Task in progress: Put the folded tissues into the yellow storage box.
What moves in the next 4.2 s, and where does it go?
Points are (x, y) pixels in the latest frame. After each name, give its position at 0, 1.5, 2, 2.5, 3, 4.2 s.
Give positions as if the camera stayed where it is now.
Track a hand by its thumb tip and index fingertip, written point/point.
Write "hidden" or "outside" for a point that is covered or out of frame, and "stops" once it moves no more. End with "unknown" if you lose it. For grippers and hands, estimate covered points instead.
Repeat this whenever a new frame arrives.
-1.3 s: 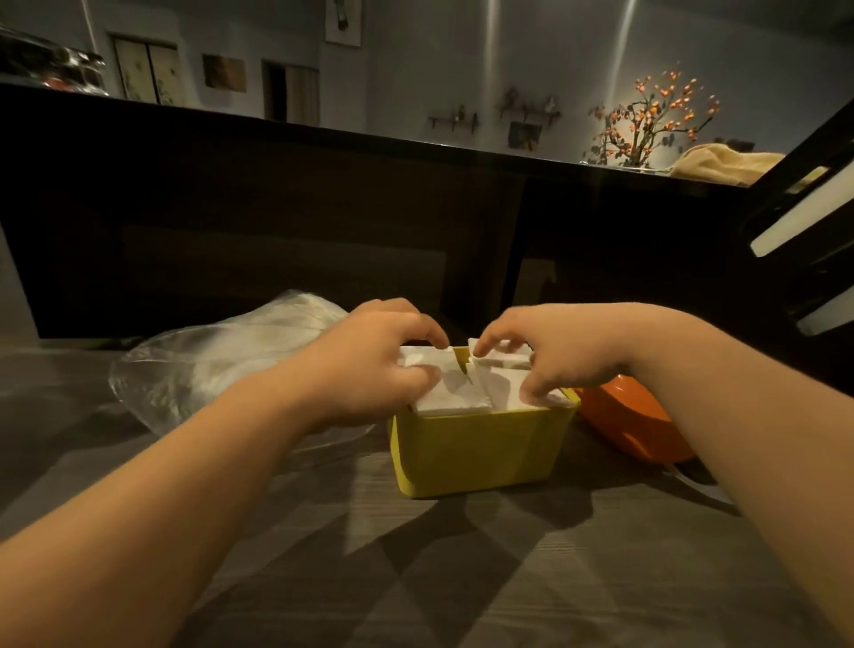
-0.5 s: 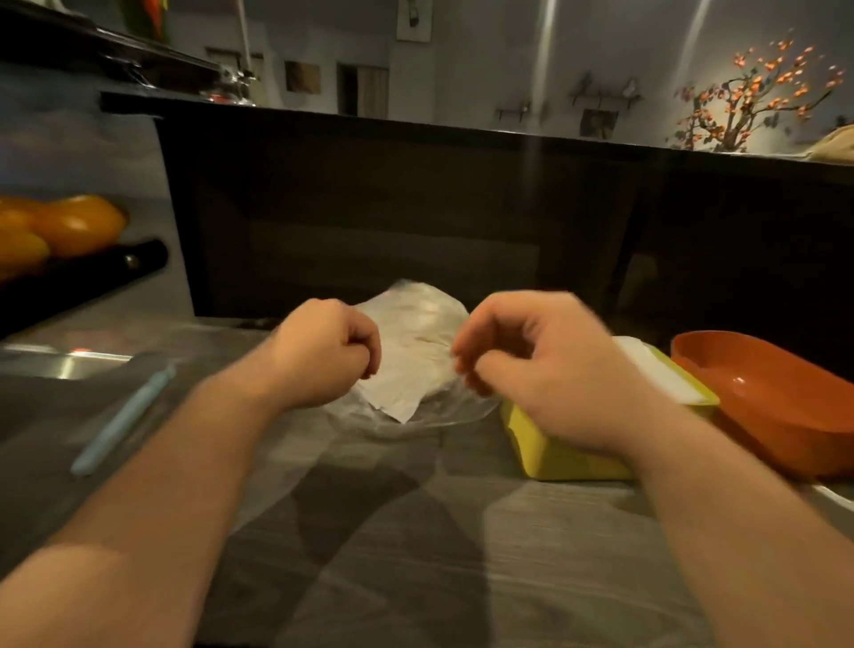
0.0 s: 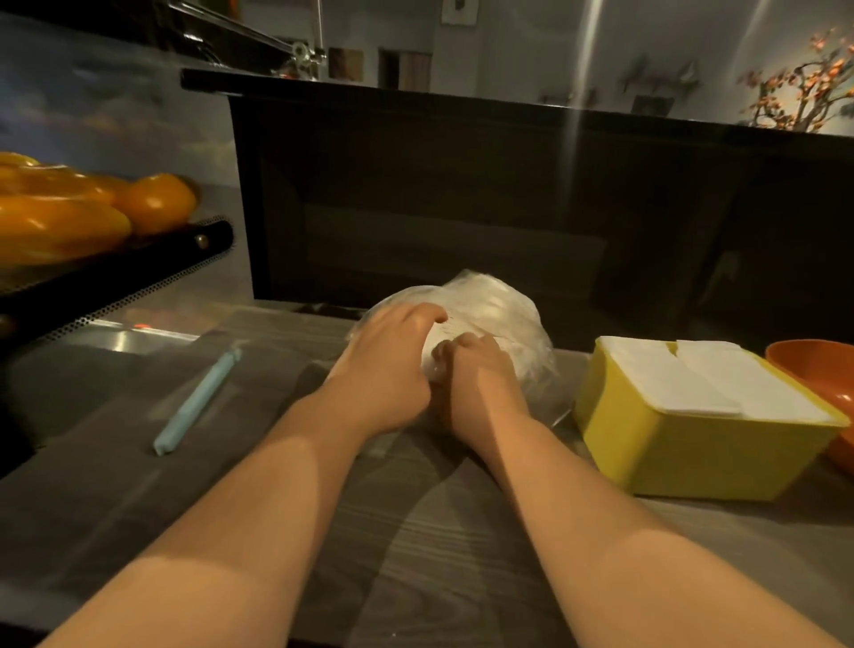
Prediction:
stack of folded white tissues: (438, 354) (610, 509) (623, 487) (624, 499) (623, 505) (618, 510)
left hand: (424, 369)/(446, 303) (598, 511)/(584, 462) (539, 458)/(552, 440) (541, 422)/(521, 364) (592, 473)/(607, 433) (598, 517)/(628, 429)
right hand: (431, 395)/(432, 347) (627, 530)/(643, 474) (685, 490)/(701, 482) (686, 501)/(702, 489) (659, 502)/(671, 497) (623, 531)/(666, 499)

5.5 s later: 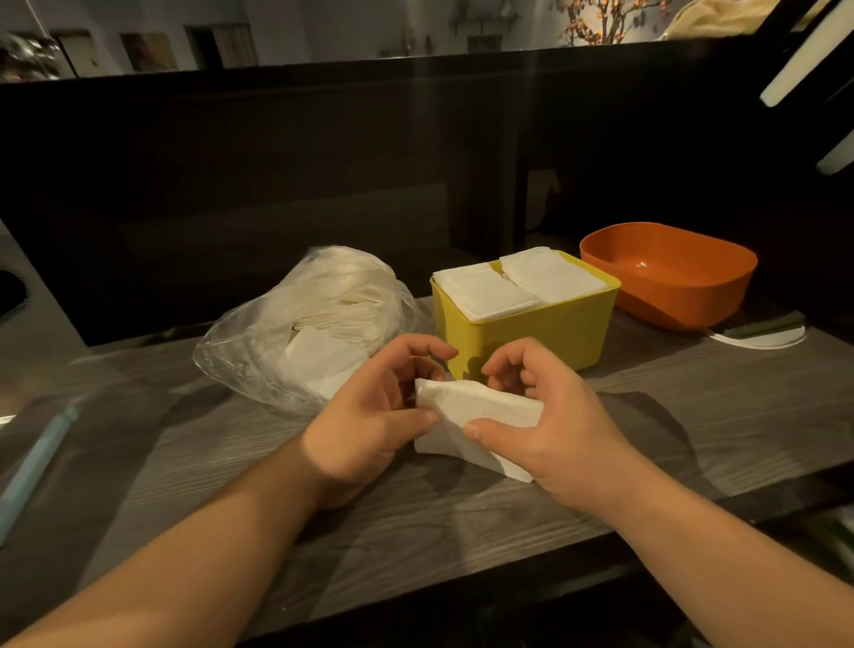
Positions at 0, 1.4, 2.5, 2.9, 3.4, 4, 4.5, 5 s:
stack of folded white tissues: (475, 418) (548, 327) (546, 274) (543, 285) (535, 277) (519, 261) stops
left hand: (437, 428)/(458, 358) (515, 268)/(498, 207) (506, 304)/(516, 300) (505, 306)/(515, 298) (386, 302)/(399, 318) (325, 370)/(327, 306) (328, 382)/(324, 341) (316, 382)/(337, 355)
right hand: (458, 426)/(480, 376) (581, 351)/(529, 268) (569, 258)/(536, 236) (566, 297)/(518, 275) (407, 234)/(386, 235) (337, 382)/(323, 331) (336, 376)/(330, 368) (352, 371)/(338, 368)

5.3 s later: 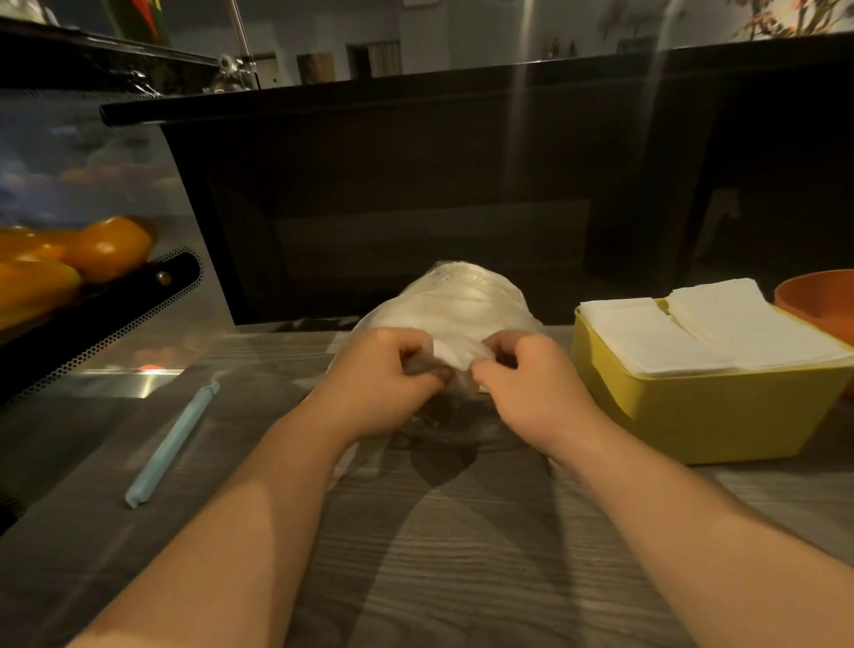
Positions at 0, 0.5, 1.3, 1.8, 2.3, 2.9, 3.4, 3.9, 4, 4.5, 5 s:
stack of folded white tissues: (454, 354) (370, 288) (367, 299) (368, 322) (367, 321) (436, 367) (440, 376) (454, 414) (460, 401) (456, 431) (459, 421)
left hand: (452, 367)/(445, 376) (367, 276)/(388, 261) (327, 276)/(371, 261) (327, 263)/(360, 256) (345, 266)/(379, 245) (417, 286)/(481, 301) (418, 294)/(467, 305) (444, 304)/(504, 336) (443, 306)/(501, 328) (440, 304)/(506, 330) (462, 340)/(502, 362)
right hand: (469, 352)/(458, 356) (480, 350)/(466, 321) (477, 370)/(477, 342) (473, 357)/(468, 347) (492, 303)/(489, 306) (489, 285)/(490, 284) (588, 237)/(595, 232) (465, 337)/(461, 336) (487, 317)/(481, 308) (468, 348)/(455, 340) (474, 347)/(465, 343)

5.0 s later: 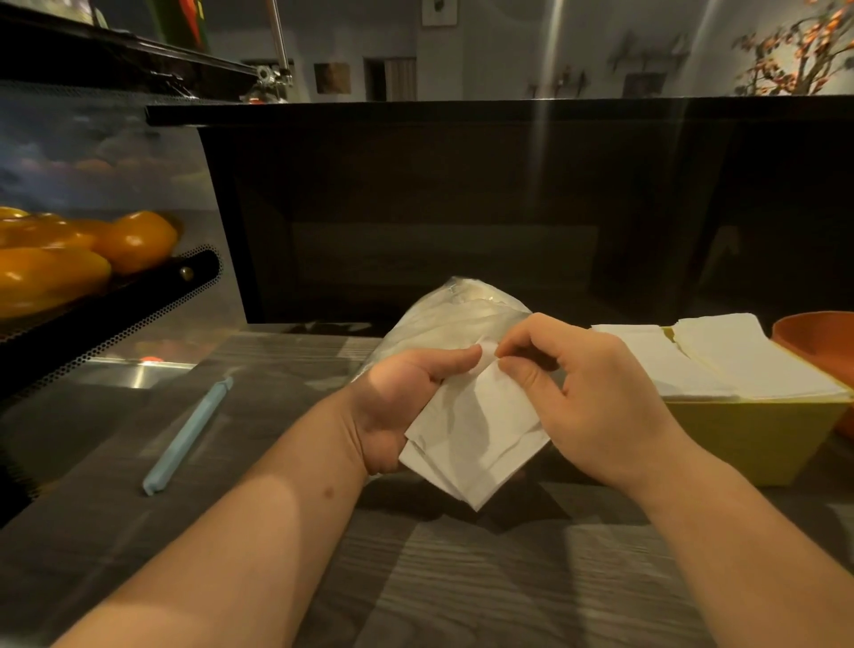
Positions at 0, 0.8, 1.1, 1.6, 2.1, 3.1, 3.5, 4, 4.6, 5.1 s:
stack of folded white tissues: (475, 430) (452, 399) (442, 467) (464, 437) (486, 476) (667, 496) (667, 502) (748, 537) outside (837, 306)
left hand: (482, 354)/(516, 377) (461, 333)/(505, 334) (475, 348)/(521, 346) (478, 338)/(530, 374) (511, 463)/(572, 376) (640, 506)/(663, 424) (642, 492)/(651, 446) (684, 483)/(688, 391) (818, 342)/(845, 229) (686, 325)/(702, 287)
right hand: (493, 361)/(486, 357) (444, 418)/(433, 414) (445, 415)/(431, 407) (491, 348)/(479, 345) (499, 427)/(514, 369) (676, 503)/(697, 450) (670, 498)/(687, 446) (754, 532)/(727, 492) outside (851, 330)/(807, 250)

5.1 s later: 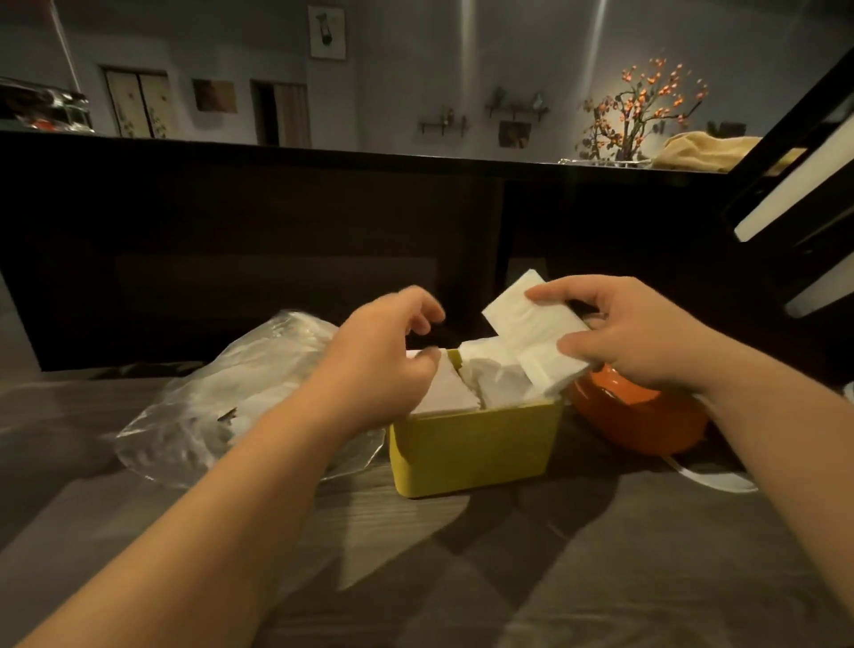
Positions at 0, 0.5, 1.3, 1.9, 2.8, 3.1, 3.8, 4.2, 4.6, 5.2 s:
stack of folded white tissues: (536, 329) (505, 364) (496, 384) (508, 368) stops
stack of folded white tissues: hidden hidden hidden hidden (276, 431) (264, 414) (186, 356) (185, 362) (164, 363) (236, 400)
left hand: (444, 349)/(454, 316) (440, 383)/(458, 369) (431, 381)/(454, 371) (229, 417)/(282, 402) (232, 438)/(271, 369) (275, 436)/(275, 363) (197, 343)/(206, 327) (176, 335)/(211, 330) (118, 319)/(188, 329) (215, 343)/(281, 355)
right hand: (553, 346)/(520, 285) (518, 376)/(492, 331) (505, 399)/(463, 376) (268, 433)/(234, 432) (295, 402)/(289, 417) (282, 374)/(279, 406) (289, 397)/(272, 390) (272, 454)/(270, 425) (273, 388)/(267, 399) (249, 357)/(261, 341)

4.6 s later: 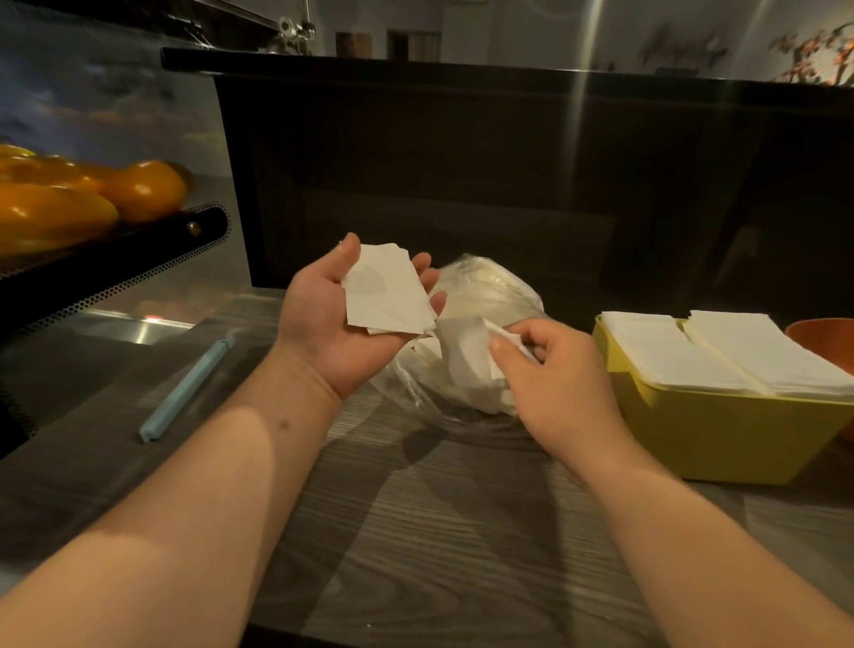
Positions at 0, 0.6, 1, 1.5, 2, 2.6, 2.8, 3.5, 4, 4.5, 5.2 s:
stack of folded white tissues: (387, 289) (456, 335) (467, 342) (473, 356) (462, 381) (472, 380) (472, 390) (620, 471) (648, 489) (656, 480) (682, 508)
left hand: (359, 240)/(409, 258) (449, 273)/(501, 296) (444, 262)/(519, 286) (469, 279)/(529, 307) (454, 271)/(514, 308) (474, 276)/(536, 315) (508, 340)/(548, 328) (588, 444)/(601, 412) (606, 488)/(636, 427) (614, 482)/(653, 420) (639, 457)/(637, 366)
right hand: (493, 328)/(484, 339) (501, 289)/(502, 276) (516, 294)/(518, 260) (545, 284)/(554, 275) (485, 337)/(486, 328) (498, 335)/(504, 325) (494, 330)/(509, 314) (655, 468)/(670, 428) (671, 491)/(693, 441) (666, 481)/(686, 436) (708, 523)/(636, 462)

